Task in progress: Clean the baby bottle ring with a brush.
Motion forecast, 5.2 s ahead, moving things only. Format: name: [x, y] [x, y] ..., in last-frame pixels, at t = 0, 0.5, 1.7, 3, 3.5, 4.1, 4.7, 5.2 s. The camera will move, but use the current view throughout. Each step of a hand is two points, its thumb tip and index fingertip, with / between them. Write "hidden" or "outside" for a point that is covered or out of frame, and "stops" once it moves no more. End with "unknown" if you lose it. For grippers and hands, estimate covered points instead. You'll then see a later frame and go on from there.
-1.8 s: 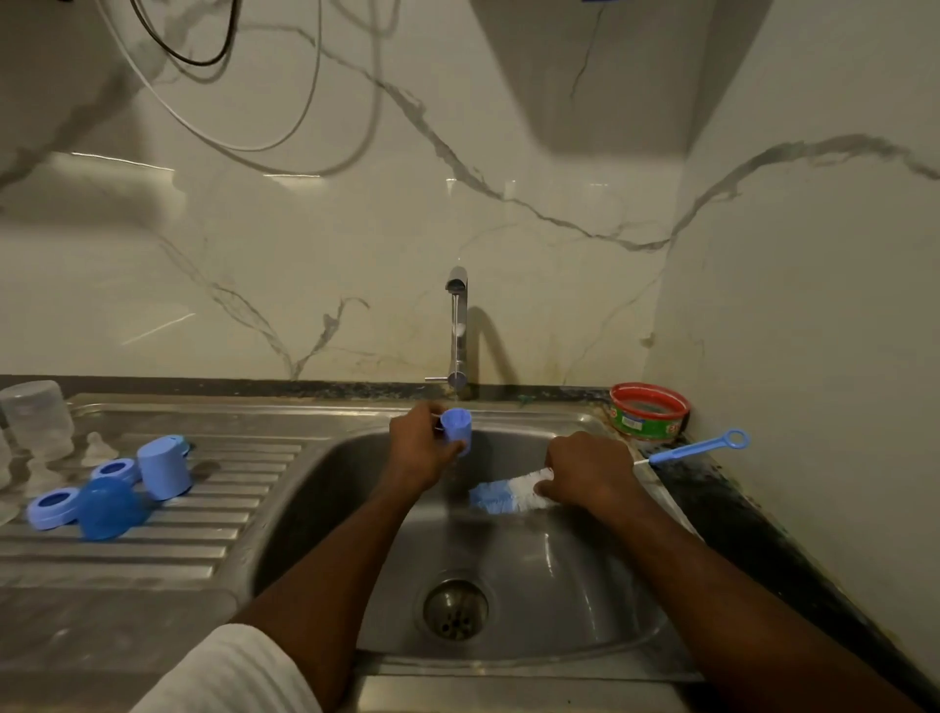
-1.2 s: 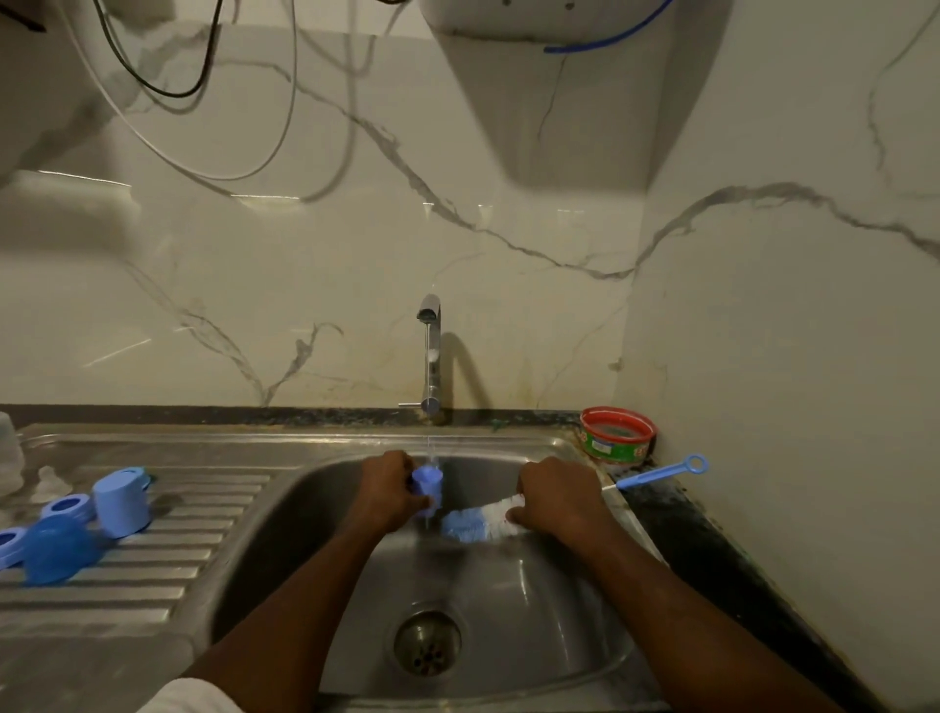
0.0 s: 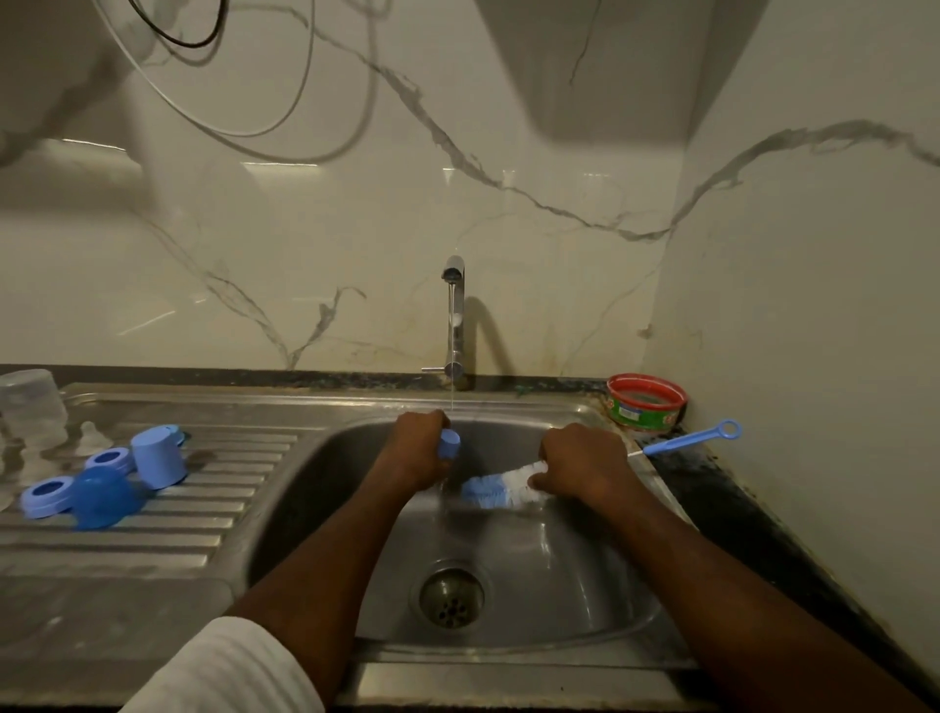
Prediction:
blue and white bottle brush: [524, 485] [522, 487] [522, 486] [518, 469] [515, 483] [515, 476] [506, 479] [337, 400]
light blue bottle cap: [449, 442] [453, 441] [453, 429] [436, 415] [431, 449] [420, 444] [412, 443] [232, 405]
left hand: [457, 459]/[449, 423] [459, 453]/[444, 438] [456, 446]/[441, 422] [446, 420]/[432, 398] [440, 450]/[429, 437] [429, 447]/[415, 442] [419, 460]/[406, 439] [224, 394]/[198, 380]
right hand: [526, 475]/[544, 455] [525, 477]/[542, 456] [523, 482]/[545, 453] [522, 454]/[544, 433] [518, 465]/[543, 442] [519, 460]/[544, 439] [509, 465]/[540, 457] [343, 385]/[383, 375]

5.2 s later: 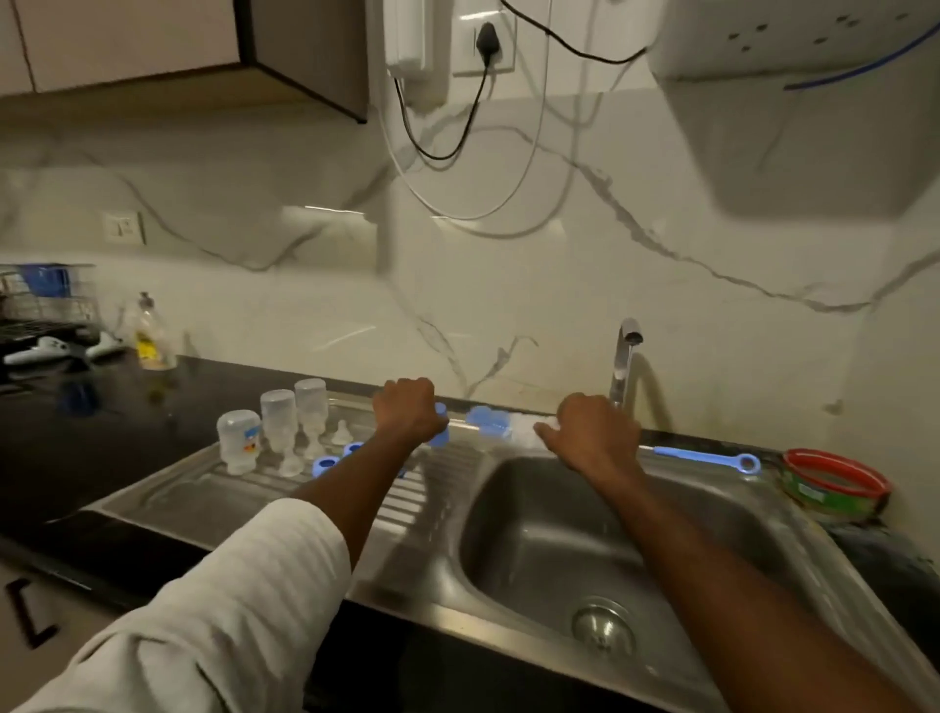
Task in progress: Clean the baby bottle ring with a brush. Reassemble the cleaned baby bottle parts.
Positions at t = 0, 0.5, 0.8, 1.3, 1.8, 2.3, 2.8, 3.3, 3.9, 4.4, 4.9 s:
blue and white bottle brush: [529, 431] [511, 466] [566, 458] [656, 525] [665, 525] [671, 541] [687, 556] [824, 571] [899, 598] [895, 552] [920, 577]
light blue bottle cap: [439, 422] [423, 434] stops
chrome tap lever: [595, 416] [595, 416] [595, 416] [595, 416] [603, 406] [616, 405] stops
left hand: [442, 414]/[424, 400] [422, 434]/[410, 417] [465, 420]/[449, 392] [578, 445]/[573, 451] [623, 419]/[629, 407] [594, 491]/[588, 444] [564, 491]/[573, 450] [607, 469]/[603, 453] [628, 468]/[619, 458] [628, 456]/[623, 445] [564, 414]/[564, 374]
right hand: [537, 420]/[566, 416] [518, 453]/[542, 449] [577, 450]/[603, 456] [675, 509]/[696, 501] [679, 505]/[701, 498] [695, 531]/[704, 524] [719, 511]/[720, 514] [873, 516]/[884, 526] [935, 542]/[935, 556] [886, 464]/[898, 460] [659, 421]/[658, 417]

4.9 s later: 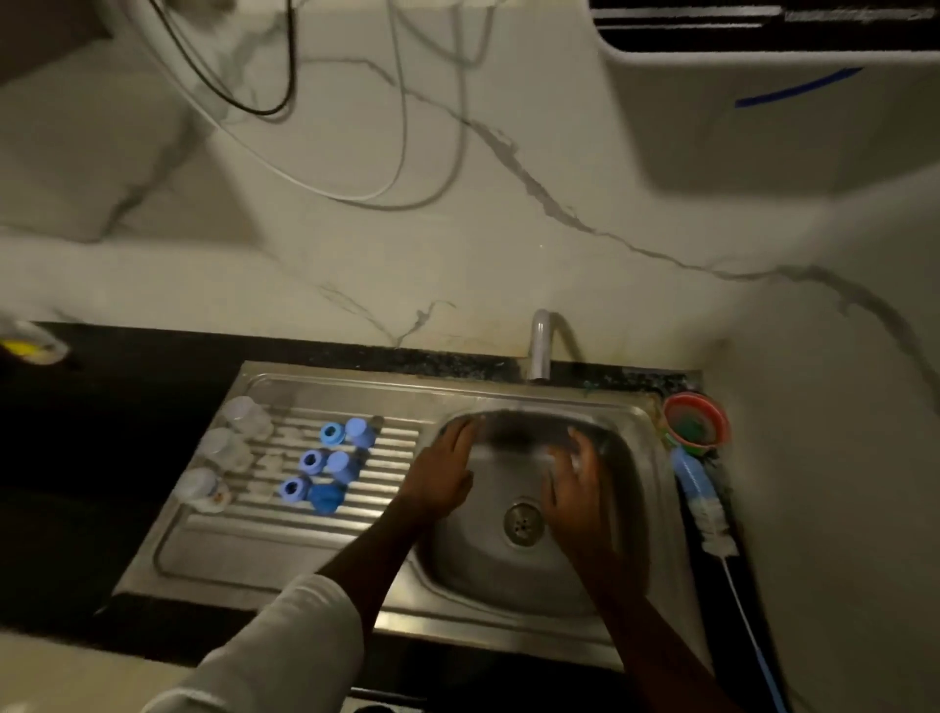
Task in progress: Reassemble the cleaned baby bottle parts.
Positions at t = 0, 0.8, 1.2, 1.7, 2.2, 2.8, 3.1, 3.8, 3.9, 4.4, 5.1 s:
periwinkle bottle ring: [294, 490] [294, 490] [294, 490] [284, 494] [278, 496] [358, 482] [320, 375] [302, 468] [299, 468] [297, 467] [310, 460]
clear bottle nipple: [258, 490] hidden hidden [253, 490] [260, 467] [268, 439] [243, 366] [281, 463] [285, 466] [291, 469] [308, 465]
left hand: [477, 472]/[475, 417] [244, 481]/[256, 467] [238, 480]/[249, 472] [248, 478]/[259, 464] [264, 478]/[263, 452] [261, 469]/[259, 466] [218, 376]/[230, 382] [259, 468]/[262, 472] [262, 473]/[266, 472] [269, 461]/[274, 475] [289, 459]/[283, 476]
right hand: [551, 477]/[554, 457] [296, 513]/[300, 495] [254, 513]/[261, 495] [265, 516]/[270, 503] [262, 506]/[261, 499] [327, 492]/[335, 477] [260, 394]/[269, 377] [262, 476]/[276, 457] [261, 475]/[276, 455] [263, 472]/[274, 456] [291, 461]/[293, 467]

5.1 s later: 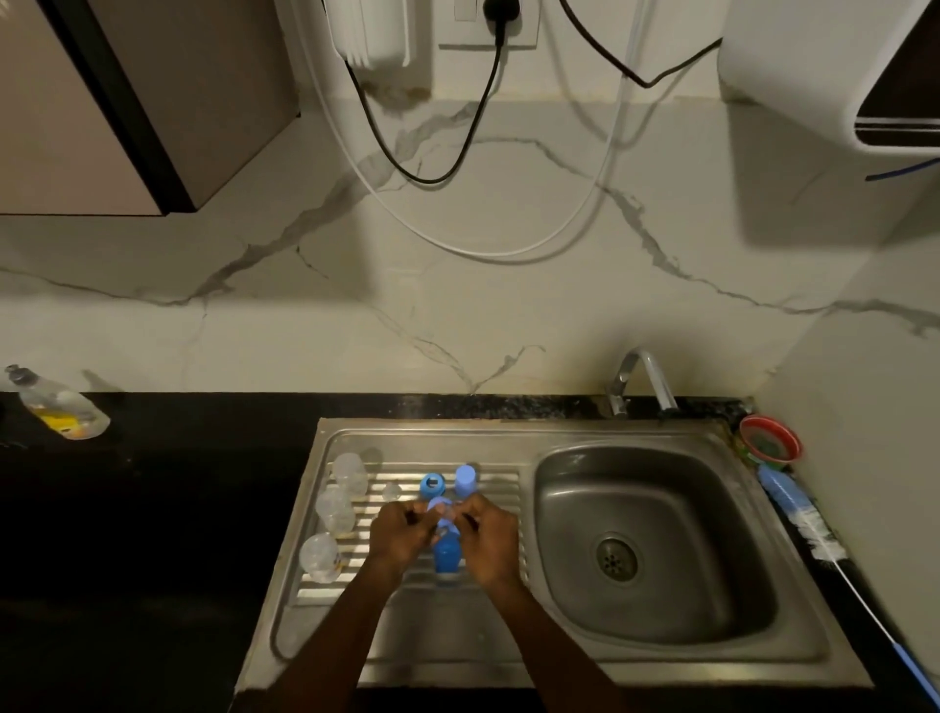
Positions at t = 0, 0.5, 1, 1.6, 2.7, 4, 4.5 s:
periwinkle bottle ring: [442, 510] [429, 510] [415, 513] [420, 520] [488, 367] [423, 499] [418, 508]
clear printed baby bottle: [320, 557] [320, 557] [320, 557] [321, 549] [336, 380] [389, 508] [389, 518]
clear bottle nipple: [445, 516] [433, 520] [426, 519] hidden [492, 374] [443, 497] [438, 501]
left hand: [444, 509]/[444, 527] [432, 508]/[432, 520] [423, 508]/[418, 520] [352, 555]/[305, 524] [308, 363]/[343, 372] [402, 519]/[403, 492] [404, 512]/[408, 513]
right hand: [451, 510]/[453, 516] [441, 512]/[440, 522] [415, 523]/[415, 501] [419, 526]/[418, 506] [500, 373]/[487, 354] [420, 510]/[423, 481] [421, 514]/[422, 486]

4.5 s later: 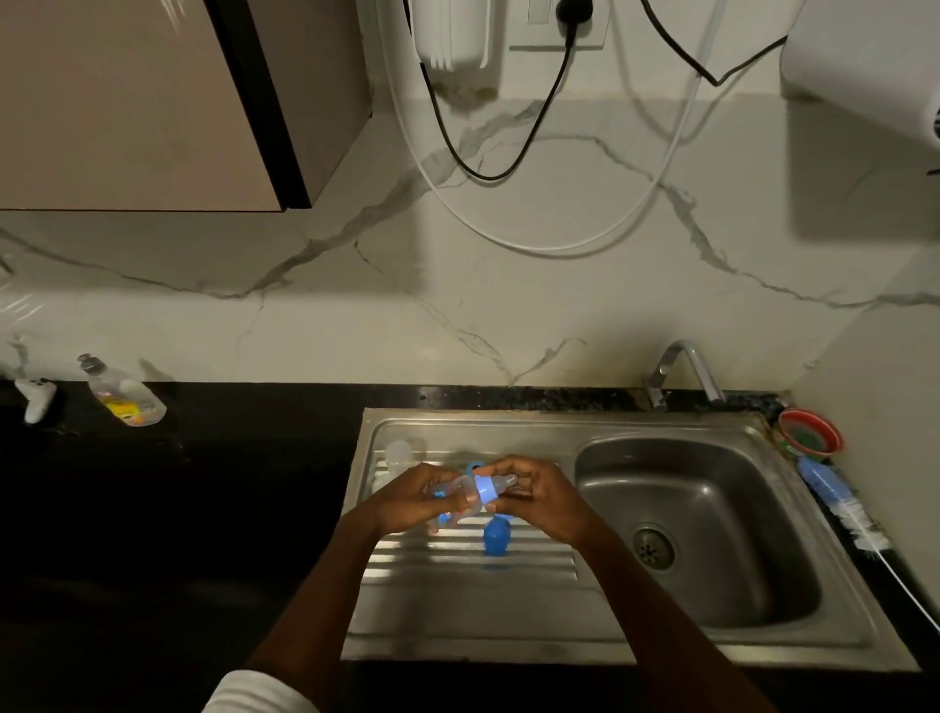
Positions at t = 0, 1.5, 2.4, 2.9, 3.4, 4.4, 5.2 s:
periwinkle bottle ring: [485, 490] [446, 514] [447, 470] [474, 439] [489, 470] [488, 478] [284, 525]
dark blue domed cap: [496, 537] [490, 536] [584, 496] [554, 444] [528, 472] [508, 471] [272, 515]
clear printed baby bottle: [454, 500] [427, 513] [436, 467] [455, 438] [462, 473] [464, 487] [300, 536]
clear bottle nipple: [504, 484] [457, 515] [478, 468] [491, 441] [504, 472] hidden hidden
left hand: [476, 492]/[475, 495] [444, 525]/[437, 491] [443, 474]/[445, 452] [486, 448]/[475, 425] [492, 484]/[484, 460] [492, 495]/[487, 467] [299, 538]/[274, 519]
right hand: [490, 495]/[487, 469] [488, 545]/[486, 515] [578, 504]/[585, 484] [554, 446]/[551, 442] [524, 467]/[528, 459] [496, 465]/[499, 461] [345, 522]/[338, 482]

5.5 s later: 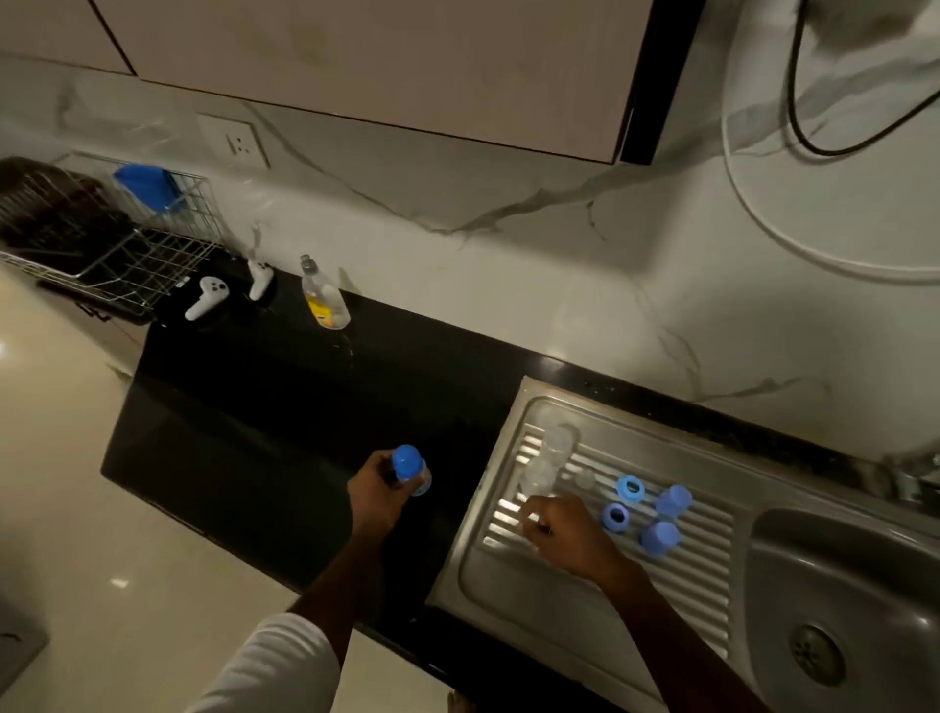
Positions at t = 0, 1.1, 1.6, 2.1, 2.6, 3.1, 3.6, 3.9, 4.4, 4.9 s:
periwinkle bottle ring: [615, 516] [615, 516] [627, 515] [640, 514] [745, 435] [865, 376] [671, 494] [660, 493] [648, 484] [650, 479]
clear bottle nipple: hidden hidden hidden hidden [691, 431] [682, 348] [666, 495] [658, 499] [662, 494] [667, 490]
left hand: [423, 480]/[404, 459] [593, 506]/[604, 483] [602, 507]/[590, 503] [607, 509]/[593, 497] [689, 447]/[684, 450] [687, 371]/[686, 371] [671, 493]/[672, 490] [658, 500]/[669, 502] [670, 488]/[666, 499] [675, 491]/[661, 487]
right hand: [523, 521]/[521, 524] [641, 509]/[636, 505] [618, 531]/[618, 534] [645, 520]/[656, 508] [760, 453]/[750, 439] [874, 403]/[857, 371] [690, 507]/[695, 487] [681, 509]/[690, 495] [672, 499]/[672, 491] [681, 489]/[679, 488]

